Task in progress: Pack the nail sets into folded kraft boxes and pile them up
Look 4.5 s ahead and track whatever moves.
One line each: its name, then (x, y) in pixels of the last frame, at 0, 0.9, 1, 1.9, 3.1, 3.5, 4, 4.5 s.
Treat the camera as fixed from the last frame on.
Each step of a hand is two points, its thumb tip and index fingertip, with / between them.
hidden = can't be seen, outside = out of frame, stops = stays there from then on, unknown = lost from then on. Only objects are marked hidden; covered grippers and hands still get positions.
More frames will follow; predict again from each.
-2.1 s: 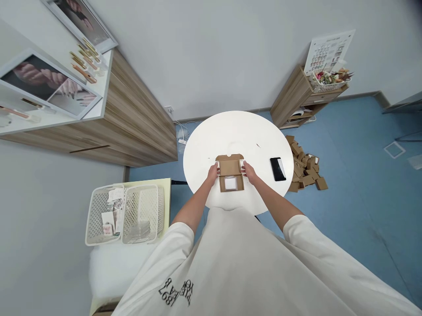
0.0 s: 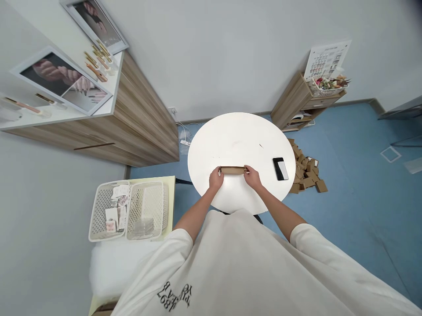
folded kraft box: (232, 170) (233, 170) (233, 170) (233, 171) (232, 178) (235, 175) (263, 171) (313, 172)
left hand: (223, 172)/(222, 168) (224, 172)/(221, 166) (224, 172)/(222, 166) (220, 182)/(222, 168) (224, 183)/(221, 178) (230, 183)/(227, 174) (256, 178)/(254, 169) (305, 179)/(303, 168)
right hand: (245, 172)/(243, 166) (246, 171)/(242, 165) (246, 171)/(242, 165) (244, 174)/(242, 170) (243, 181)/(244, 177) (245, 181)/(246, 176) (274, 179)/(274, 174) (328, 181)/(326, 177)

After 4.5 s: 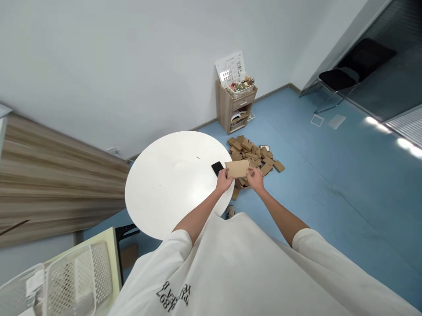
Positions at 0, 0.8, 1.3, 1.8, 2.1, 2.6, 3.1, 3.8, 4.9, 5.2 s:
clear plastic nail case: hidden hidden hidden hidden hidden hidden hidden outside (58, 294) (124, 236)
left hand: (232, 177)/(229, 168) (240, 174)/(238, 166) (218, 185)/(215, 177) (182, 212)/(178, 203) (159, 235)/(154, 225) (124, 271)/(121, 263) outside/(85, 313) outside (56, 308)/(48, 293) (121, 246)/(117, 233)
right hand: (248, 172)/(249, 168) (253, 173)/(250, 170) (230, 178)/(227, 176) (196, 197)/(192, 195) (172, 221)/(168, 219) (137, 247)/(136, 247) (110, 281)/(109, 280) (74, 311)/(69, 311) (66, 284)/(68, 281) (131, 230)/(133, 228)

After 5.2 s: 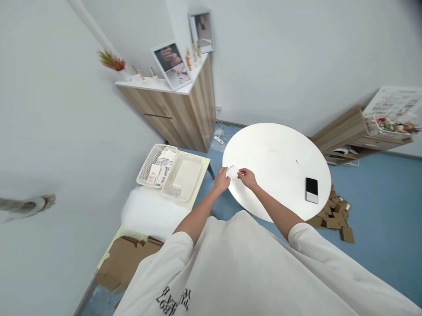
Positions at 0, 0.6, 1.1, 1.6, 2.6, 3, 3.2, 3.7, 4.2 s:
clear plastic nail case: (232, 173) (265, 184) (266, 184) (266, 181) (265, 182) (264, 181) (264, 184) (264, 184) (266, 180)
left hand: (227, 178)/(229, 167) (261, 193)/(260, 186) (264, 192)/(263, 184) (263, 182)/(263, 178) (262, 181)/(262, 180) (262, 182)/(261, 179) (259, 188)/(258, 180) (260, 193)/(260, 186) (259, 191)/(258, 183)
right hand: (239, 173)/(239, 173) (272, 188)/(271, 187) (274, 192)/(271, 186) (275, 183)/(271, 181) (272, 184)/(268, 185) (272, 187)/(268, 185) (273, 183)/(268, 179) (271, 193)/(268, 190) (271, 193)/(270, 188)

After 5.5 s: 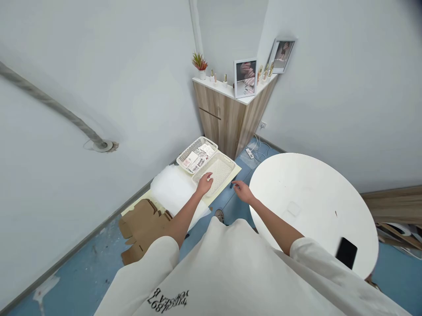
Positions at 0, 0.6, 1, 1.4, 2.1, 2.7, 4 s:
pink press-on nail set card: hidden hidden (205, 155) (199, 151) (229, 160) (282, 194) (290, 219)
left hand: (211, 179)/(213, 174) (205, 155)/(206, 151) (206, 155)/(207, 151) (199, 149)/(201, 148) (229, 160)/(230, 159) (280, 191)/(278, 194) (286, 220)/(286, 216)
right hand: (235, 187)/(231, 183) (216, 162)/(213, 159) (219, 160)/(216, 158) (216, 161)/(213, 159) (240, 163)/(240, 163) (292, 206)/(290, 198) (295, 226)/(293, 224)

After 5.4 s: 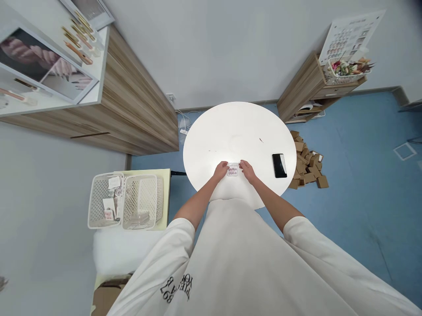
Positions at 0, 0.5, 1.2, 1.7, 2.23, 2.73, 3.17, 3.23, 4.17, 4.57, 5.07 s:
clear plastic nail case: (233, 169) (233, 172) (232, 171) (229, 171) (217, 171) stops
left hand: (228, 168)/(229, 164) (228, 181)/(229, 174) (226, 192)/(231, 184) (224, 192)/(228, 186) (223, 191)/(226, 188) (211, 192)/(214, 188) (208, 196)/(212, 191) (207, 198)/(211, 192) (196, 242)/(197, 231) (170, 255)/(170, 244) (159, 260)/(159, 246)
right hand: (242, 162)/(240, 161) (240, 178)/(238, 172) (240, 187)/(236, 176) (237, 189)/(234, 176) (237, 189)/(233, 175) (226, 189)/(223, 175) (228, 197)/(228, 182) (229, 199)/(229, 184) (225, 229)/(223, 218) (198, 241)/(197, 229) (172, 252)/(172, 243)

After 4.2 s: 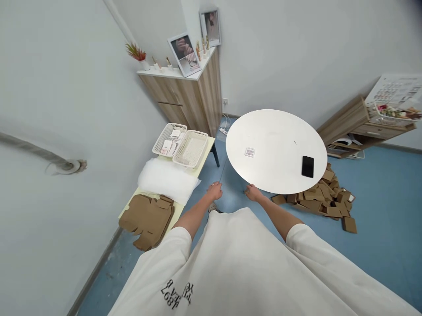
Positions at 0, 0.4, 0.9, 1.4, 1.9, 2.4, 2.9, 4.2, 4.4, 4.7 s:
bubble wrap sheet: (167, 180) (167, 180) (167, 180) (164, 179) (160, 176) (185, 159) (227, 153) (252, 155) stops
left hand: (220, 191)/(222, 185) (198, 191)/(199, 186) (185, 194)/(188, 186) (183, 194)/(186, 186) (179, 186)/(176, 178) (197, 168)/(193, 158) (237, 156)/(234, 146) (247, 159)/(246, 153) stops
right hand: (245, 192)/(245, 186) (221, 191)/(221, 186) (198, 192)/(199, 187) (187, 185)/(186, 183) (182, 173)/(176, 171) (215, 155)/(216, 149) (263, 147)/(263, 143) (271, 161)/(270, 157) (274, 161)/(275, 158) (271, 160)/(271, 157)

